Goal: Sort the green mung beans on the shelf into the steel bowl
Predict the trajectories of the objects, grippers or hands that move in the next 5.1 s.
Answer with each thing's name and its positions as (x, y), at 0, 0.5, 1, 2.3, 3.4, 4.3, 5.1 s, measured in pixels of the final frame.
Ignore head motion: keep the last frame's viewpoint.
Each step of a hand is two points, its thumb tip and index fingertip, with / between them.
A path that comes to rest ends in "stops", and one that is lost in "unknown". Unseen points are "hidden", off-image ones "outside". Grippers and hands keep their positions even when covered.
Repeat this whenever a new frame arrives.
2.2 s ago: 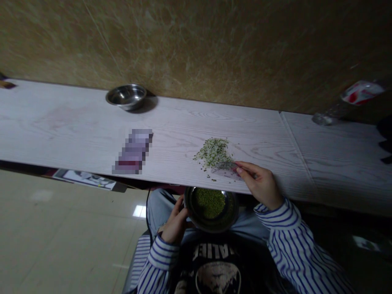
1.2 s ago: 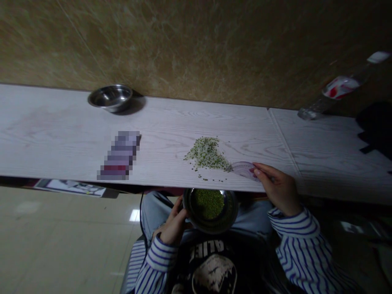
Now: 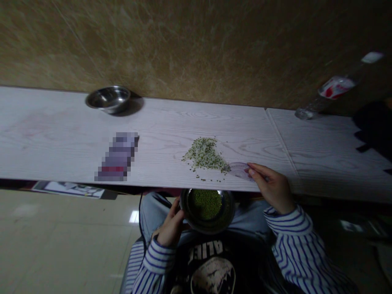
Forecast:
steel bowl with green mung beans: (207, 209) (207, 209) (209, 209) (207, 209) (208, 209) (201, 206) (200, 205)
clear plastic protractor: (240, 171) (241, 170) (242, 171) (229, 172) (217, 177) (210, 177) (209, 173)
left hand: (188, 207)/(186, 196) (189, 209)/(186, 196) (190, 209)/(187, 195) (187, 209)/(183, 195) (188, 210)/(185, 193) (181, 209)/(178, 192) (180, 208)/(176, 193)
right hand: (250, 170)/(245, 165) (249, 170)/(245, 165) (251, 172)/(247, 166) (240, 171)/(235, 165) (227, 181)/(225, 175) (220, 178)/(218, 172) (218, 174)/(216, 168)

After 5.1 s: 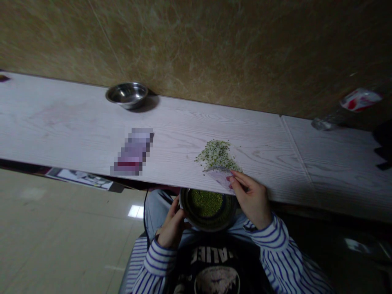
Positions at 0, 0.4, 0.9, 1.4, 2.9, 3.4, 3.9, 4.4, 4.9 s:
steel bowl with green mung beans: (208, 208) (208, 209) (207, 208) (205, 208) (196, 211) (202, 211) (208, 211) stops
clear plastic protractor: (221, 176) (223, 175) (222, 170) (219, 170) (218, 180) (250, 177) (264, 175) (265, 154) (237, 145)
left hand: (188, 209)/(184, 193) (189, 208)/(185, 193) (187, 208)/(183, 192) (186, 208)/(182, 192) (174, 220)/(173, 202) unknown
right hand: (231, 179)/(228, 172) (232, 177)/(229, 171) (232, 174)/(229, 167) (229, 173)/(226, 166) (230, 179)/(224, 172) (259, 181)/(255, 173) (268, 179)/(269, 169) (269, 155)/(268, 148) (242, 144)/(238, 137)

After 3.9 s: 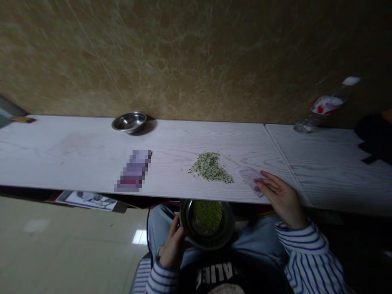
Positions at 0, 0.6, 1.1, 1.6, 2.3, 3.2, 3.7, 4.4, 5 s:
clear plastic protractor: (252, 179) (253, 160) (228, 154) (248, 156) (229, 161) (209, 141) (210, 154) (209, 158) (206, 166)
right hand: (254, 182)/(257, 173) (255, 161)/(255, 155) (231, 153)/(228, 148) (254, 156)/(252, 150) (232, 162)/(230, 153) (216, 140)/(209, 136) (217, 150)/(209, 146) (217, 158)/(210, 153) (217, 167)/(208, 162)

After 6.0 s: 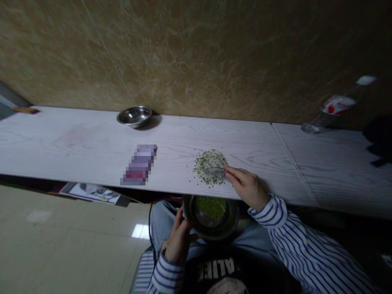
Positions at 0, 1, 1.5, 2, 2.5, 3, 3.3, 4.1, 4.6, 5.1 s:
clear plastic protractor: (216, 172) (232, 168) (235, 167) (222, 176) (205, 181) (210, 171) (211, 169) (219, 170) (221, 176) (228, 179)
right hand: (228, 174)/(220, 168) (239, 173)/(238, 167) (239, 171)/(241, 164) (232, 181)/(227, 173) (217, 182)/(210, 178) (220, 171)/(214, 167) (221, 168)/(215, 164) (230, 172)/(223, 167) (233, 179)/(225, 173) (239, 183)/(232, 178)

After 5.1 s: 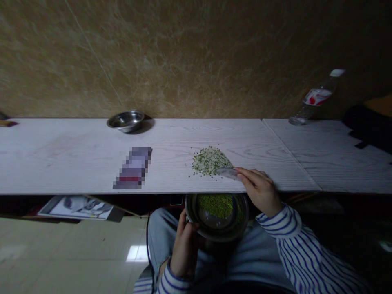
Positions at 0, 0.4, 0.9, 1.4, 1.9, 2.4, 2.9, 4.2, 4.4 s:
clear plastic protractor: (228, 172) (239, 173) (237, 177) (231, 178) (227, 177) (225, 178) (220, 177) (219, 174) (222, 170)
right hand: (240, 175)/(233, 170) (252, 177)/(245, 171) (251, 182)/(241, 176) (245, 181)/(237, 175) (241, 180)/(233, 174) (239, 180)/(232, 175) (234, 181)/(227, 175) (230, 176)/(222, 170) (233, 172)/(227, 166)

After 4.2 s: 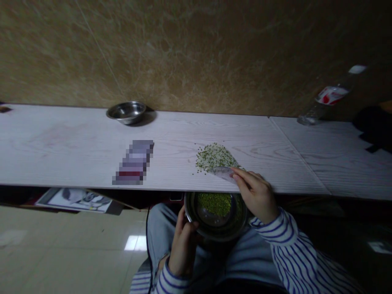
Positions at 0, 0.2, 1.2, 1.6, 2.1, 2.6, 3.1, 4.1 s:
steel bowl with green mung beans: (216, 214) (214, 214) (212, 213) (212, 213) (210, 212) (208, 211) stops
clear plastic protractor: (224, 172) (228, 168) (221, 171) (222, 171) (214, 174) (208, 185) (217, 169) (218, 168)
left hand: (195, 219)/(188, 198) (194, 217)/(186, 198) (192, 218)/(185, 198) (191, 218)/(186, 198) (190, 218)/(186, 200) (189, 218)/(183, 199) (187, 218)/(181, 198) (186, 217)/(180, 198)
right hand: (236, 175)/(228, 169) (240, 171)/(232, 164) (234, 175)/(226, 168) (233, 174)/(226, 168) (228, 176)/(220, 169) (224, 185)/(215, 180) (229, 172)/(223, 165) (229, 171)/(222, 165)

